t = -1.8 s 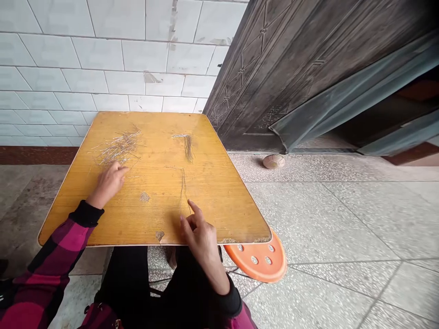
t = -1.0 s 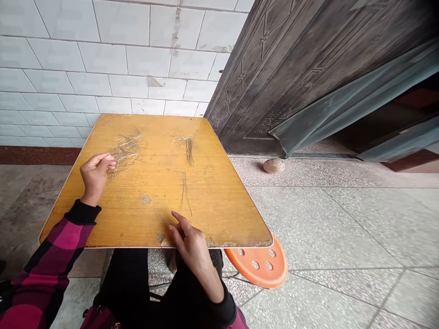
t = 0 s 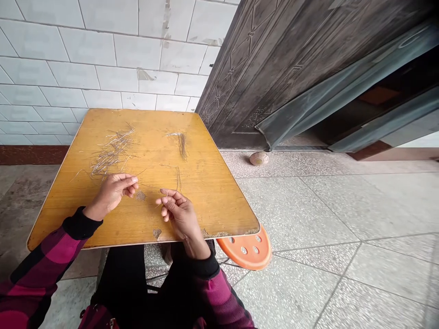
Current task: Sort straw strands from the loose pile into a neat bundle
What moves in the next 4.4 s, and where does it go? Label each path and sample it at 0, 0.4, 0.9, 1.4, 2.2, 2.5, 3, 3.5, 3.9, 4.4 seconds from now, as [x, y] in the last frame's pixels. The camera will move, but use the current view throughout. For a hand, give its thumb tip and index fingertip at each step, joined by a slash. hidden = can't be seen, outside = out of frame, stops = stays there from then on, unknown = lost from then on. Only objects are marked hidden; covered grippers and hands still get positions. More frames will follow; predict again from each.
thin straw strand: [150, 188] [151, 189] [153, 191] [154, 201] [144, 198] [156, 194] [162, 204] [156, 194] [161, 218] [160, 202]
left hand: [138, 180]/[136, 183] [135, 178]/[134, 180] [137, 179]/[136, 183] [151, 201]/[155, 201] [144, 189]/[142, 194] [140, 186]/[136, 190] [145, 193]/[140, 195] [144, 185]/[139, 189] [156, 207]/[155, 212] [151, 195]/[151, 197]
right hand: [163, 198]/[161, 191] [164, 198]/[158, 197] [167, 200]/[161, 199] [147, 204]/[143, 209] [147, 209]/[143, 207] [175, 211]/[171, 208] [172, 218]/[170, 212] [173, 214]/[171, 206] [177, 195]/[171, 192] [164, 204]/[162, 195]

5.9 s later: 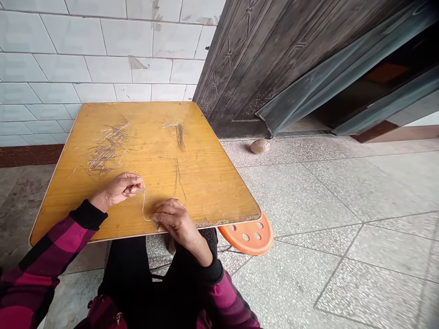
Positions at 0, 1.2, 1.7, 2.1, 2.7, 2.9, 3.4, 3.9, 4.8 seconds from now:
thin straw strand: [144, 206] [171, 183] [172, 186] [168, 191] [167, 202] [172, 198] [173, 194] [163, 191] [170, 183]
left hand: [142, 180]/[139, 187] [167, 166]/[158, 168] [166, 169]/[156, 169] [164, 168]/[153, 168] [169, 173]/[158, 173] [173, 173]/[162, 175] [172, 169]/[161, 173] [162, 164]/[161, 166] [88, 174]/[88, 175]
right hand: [156, 218]/[148, 219] [173, 200]/[169, 198] [171, 203]/[165, 201] [170, 217]/[164, 220] [186, 230]/[178, 227] [177, 224]/[171, 224] [168, 224]/[170, 229] [171, 221]/[173, 226] [175, 224]/[173, 227]

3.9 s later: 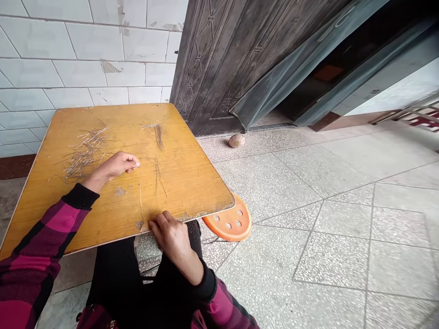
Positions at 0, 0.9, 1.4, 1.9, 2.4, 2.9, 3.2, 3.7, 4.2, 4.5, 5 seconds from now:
thin straw strand: [141, 191] [146, 183] [146, 183] [146, 183] [146, 183] [146, 183] hidden hidden hidden hidden hidden
long bent straw strand: [54, 176] [49, 178] [48, 179] [53, 176] [63, 186] [116, 185] [157, 186] [151, 196] [147, 180] [142, 181] [143, 184]
left hand: [140, 165]/[139, 167] [64, 182]/[64, 183] [49, 181]/[48, 184] [49, 185]/[55, 184] [58, 193]/[66, 195] [115, 186]/[116, 187] [146, 196]/[148, 203] [147, 182]/[150, 177] [138, 175]/[139, 179] [130, 168]/[132, 170] [130, 167]/[131, 170]
right hand: [153, 220]/[155, 225] [156, 222]/[155, 225] [155, 223]/[155, 225] [155, 223]/[154, 226] [154, 224]/[153, 227] [158, 211]/[155, 211] [164, 177]/[160, 175] [156, 182]/[151, 187] [143, 167]/[146, 173] [139, 167]/[143, 174] [140, 169]/[142, 174]

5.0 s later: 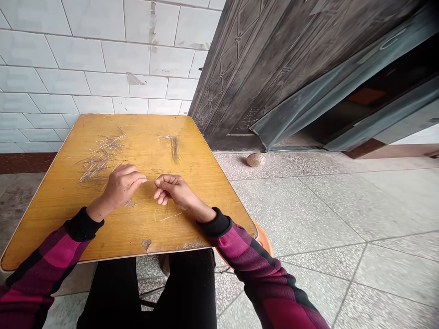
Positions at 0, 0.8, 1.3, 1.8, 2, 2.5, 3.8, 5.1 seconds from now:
long bent straw strand: [156, 200] [162, 200] [162, 200] [154, 203] [151, 197] [152, 200] [154, 201] [143, 190]
left hand: [144, 178]/[144, 181] [139, 177]/[141, 180] [143, 180]/[144, 177] [145, 183]/[147, 185] [141, 177]/[143, 179] [141, 178]/[143, 181] [154, 184]/[155, 185] [141, 170]/[140, 172]
right hand: [154, 181]/[155, 187] [159, 179]/[160, 186] [159, 178]/[161, 184] [155, 185]/[152, 191] [153, 194]/[153, 196] [152, 193]/[152, 199] [152, 193]/[154, 198] [145, 202]/[150, 204]

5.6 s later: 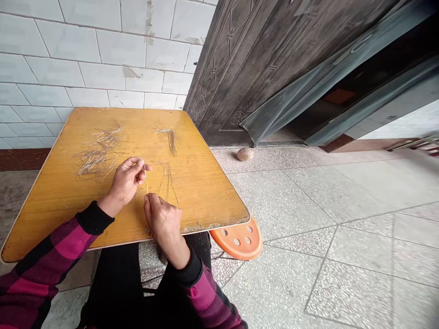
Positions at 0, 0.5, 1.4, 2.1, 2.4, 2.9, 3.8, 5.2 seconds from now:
long bent straw strand: [147, 184] [142, 188] [149, 190] [148, 195] [163, 194] [156, 197] [153, 204] [160, 183]
left hand: [146, 161]/[142, 164] [142, 161]/[139, 164] [150, 167]/[147, 171] [152, 169]/[150, 170] [142, 170]/[142, 166] [150, 176]/[148, 182] [148, 177]/[146, 186] [160, 164]/[160, 166]
right hand: [146, 198]/[147, 204] [145, 207]/[136, 212] [147, 200]/[149, 206] [144, 211]/[146, 217] [160, 210]/[163, 217] [156, 220]/[158, 224] [152, 214]/[155, 221] [171, 224]/[171, 234]

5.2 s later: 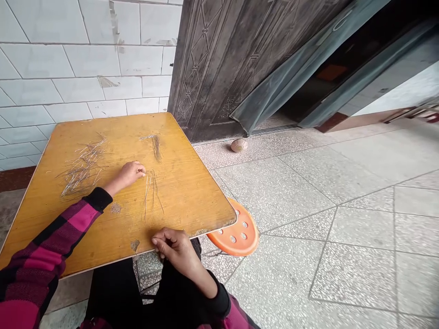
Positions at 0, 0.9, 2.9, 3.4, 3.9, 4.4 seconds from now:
pale straw strand: hidden hidden [89, 182] [85, 177] [68, 171] [108, 191]
left hand: [144, 175]/[145, 176] [148, 170]/[149, 172] [94, 189]/[93, 192] [83, 178]/[86, 183] [62, 166]/[62, 170] [98, 180]/[96, 184]
right hand: [153, 239]/[155, 248] [138, 234]/[135, 216] [132, 306]/[121, 309] [118, 199]/[117, 203] [118, 201]/[119, 205] [118, 189]/[118, 187]

